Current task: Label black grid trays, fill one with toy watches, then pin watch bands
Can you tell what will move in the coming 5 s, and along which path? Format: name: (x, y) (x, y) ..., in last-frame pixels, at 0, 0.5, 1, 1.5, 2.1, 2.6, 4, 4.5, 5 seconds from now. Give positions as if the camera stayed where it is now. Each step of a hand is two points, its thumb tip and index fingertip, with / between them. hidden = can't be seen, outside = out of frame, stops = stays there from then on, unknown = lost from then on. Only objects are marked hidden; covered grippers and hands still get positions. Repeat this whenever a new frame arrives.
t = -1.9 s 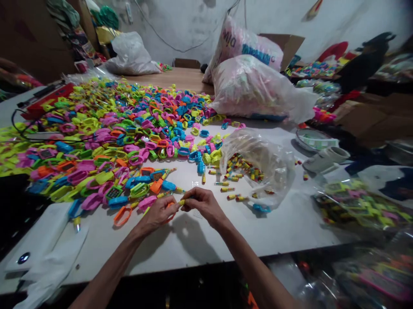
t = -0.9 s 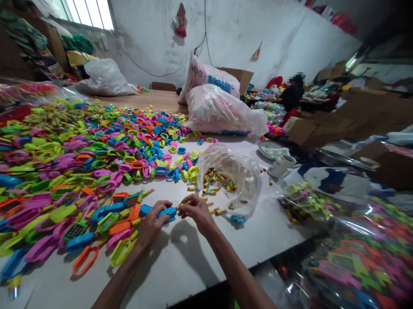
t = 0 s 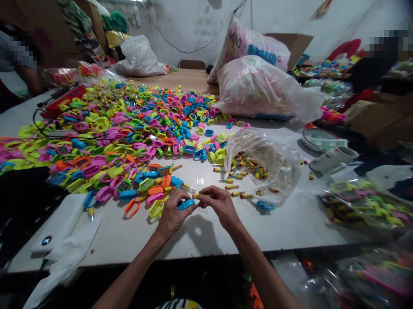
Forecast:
blue toy watch: (187, 204) (185, 206) (181, 226) hidden hidden hidden hidden hidden hidden
small yellow tube pin: (196, 197) (193, 201) (186, 223) hidden hidden hidden hidden hidden hidden
left hand: (196, 203)/(191, 202) (194, 206)/(192, 199) (193, 234)/(189, 226) (164, 201)/(160, 188) (152, 173)/(154, 167) (191, 154)/(188, 146) unknown
right hand: (198, 195)/(199, 195) (195, 203)/(194, 201) (192, 223)/(192, 224) (188, 191)/(191, 181) (196, 182)/(193, 178) (246, 183)/(244, 180) unknown

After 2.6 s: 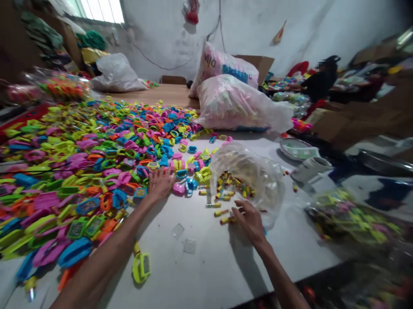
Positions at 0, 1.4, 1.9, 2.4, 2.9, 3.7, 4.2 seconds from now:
pink toy watch: (179, 188) hidden hidden hidden (159, 285) (161, 285) (136, 222)
small yellow tube pin: hidden hidden hidden (191, 251) (172, 272) (172, 279) hidden

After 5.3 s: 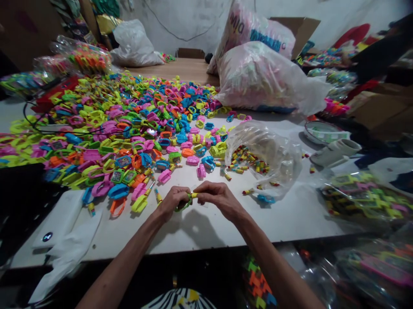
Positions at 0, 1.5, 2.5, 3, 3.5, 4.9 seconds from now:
green toy watch: (184, 203) (172, 180) (172, 180) (172, 180) (172, 180) hidden
pink toy watch: (201, 172) (202, 171) (189, 199) (187, 208) (185, 210) (168, 188)
small yellow tube pin: (194, 196) hidden (182, 172) (182, 172) (182, 172) hidden
small yellow tube pin: hidden hidden (201, 193) (198, 198) (198, 201) (182, 185)
left hand: (188, 199)/(190, 203) (197, 173)/(205, 170) (191, 194)/(192, 197) (193, 204)/(195, 209) (196, 203)/(195, 212) (181, 165)/(179, 165)
right hand: (198, 196)/(194, 194) (227, 178)/(223, 177) (203, 193)/(205, 190) (202, 196)/(197, 198) (201, 199)/(197, 202) (235, 175)/(229, 173)

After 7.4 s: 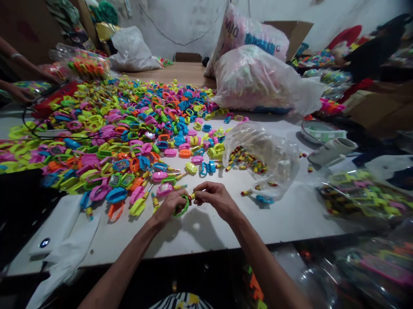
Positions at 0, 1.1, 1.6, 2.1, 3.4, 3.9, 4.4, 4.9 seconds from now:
green toy watch: (183, 206) (163, 185) hidden hidden hidden hidden hidden hidden
yellow toy watch: (191, 169) (191, 169) (195, 171) (188, 189) hidden hidden hidden hidden
blue toy watch: (203, 170) (203, 170) (203, 170) (203, 170) (203, 170) (202, 177) (197, 197) (199, 198)
small yellow tube pin: (192, 197) (178, 186) hidden hidden hidden hidden hidden hidden
small yellow tube pin: hidden hidden hidden hidden hidden (220, 182) (208, 187) (206, 191)
left hand: (186, 203)/(186, 207) (172, 190)/(171, 191) (191, 172)/(192, 170) (191, 185)/(191, 185) (183, 176)/(182, 174) (206, 178)/(204, 179) (199, 192)/(200, 196) (203, 194)/(200, 198)
right hand: (196, 193)/(195, 191) (199, 189)/(197, 182) (221, 167)/(218, 165) (197, 187)/(195, 188) (228, 176)/(227, 171) (220, 181)/(221, 180) (210, 184)/(212, 183) (208, 184)/(213, 187)

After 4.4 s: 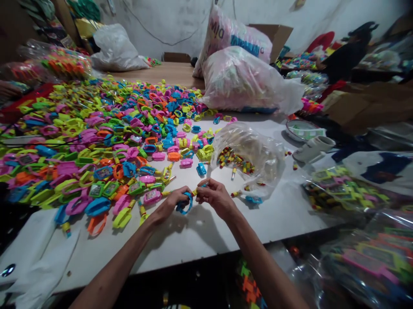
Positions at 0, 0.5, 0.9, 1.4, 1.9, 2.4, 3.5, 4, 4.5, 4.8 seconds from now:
blue toy watch: (185, 203) (186, 206) (182, 199) (179, 190) (177, 180) (177, 180) (177, 180) (177, 180) hidden hidden
blue toy watch: (202, 170) (202, 170) (202, 170) (204, 169) (195, 190) (191, 195) hidden hidden (174, 181) (174, 181)
pink toy watch: (186, 162) (186, 162) (186, 162) (186, 162) (186, 162) (186, 162) (193, 168) (190, 188) (187, 198) (188, 201)
small yellow tube pin: (196, 192) (194, 196) (190, 196) (187, 184) (184, 174) (184, 174) hidden hidden hidden hidden
small yellow tube pin: hidden hidden hidden hidden (202, 185) (201, 191) hidden hidden (187, 181) (187, 181)
small yellow tube pin: hidden hidden hidden hidden hidden hidden hidden (211, 181) (195, 192) (195, 196)
left hand: (187, 198)/(188, 202) (190, 200)/(188, 204) (192, 196)/(189, 203) (200, 173)/(205, 168) (201, 188)/(196, 189) (198, 198)/(195, 192) (193, 169)/(193, 167) (199, 188)/(194, 185) (196, 199)/(193, 197) (195, 201)/(196, 193)
right hand: (197, 189)/(200, 187) (196, 189)/(201, 192) (192, 189)/(199, 192) (236, 173)/(234, 170) (205, 186)/(202, 191) (203, 195)/(198, 193) (225, 165)/(224, 161) (210, 179)/(208, 180) (197, 191)/(194, 197) (195, 196)/(193, 200)

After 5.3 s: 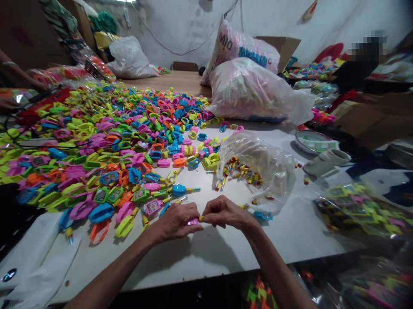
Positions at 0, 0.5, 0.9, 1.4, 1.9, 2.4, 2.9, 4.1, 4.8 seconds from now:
pink toy watch: (193, 221) (177, 191) (177, 191) (177, 191) (177, 191) (177, 191) (177, 191) hidden hidden
orange toy watch: (179, 162) (179, 162) (180, 168) (178, 204) (179, 204) (175, 212) (177, 217) hidden (167, 189)
blue toy watch: (193, 163) (193, 163) (193, 163) (193, 163) (193, 163) (193, 163) (193, 163) hidden (186, 202)
small yellow tube pin: hidden hidden (225, 181) (190, 196) (187, 196) (185, 203) (185, 209) hidden hidden
left hand: (202, 226)/(198, 224) (179, 165)/(179, 163) (178, 167)/(178, 167) (182, 198)/(181, 197) (184, 205)/(184, 195) (185, 210)/(184, 206) (187, 217)/(189, 206) (194, 165)/(199, 163) (187, 203)/(186, 206)
right hand: (203, 219)/(204, 223) (224, 182)/(226, 184) (225, 185)/(225, 186) (194, 193)/(192, 196) (185, 199)/(184, 195) (188, 202)/(184, 205) (188, 209)/(181, 208) (206, 193)/(206, 193) (192, 196)/(191, 191)

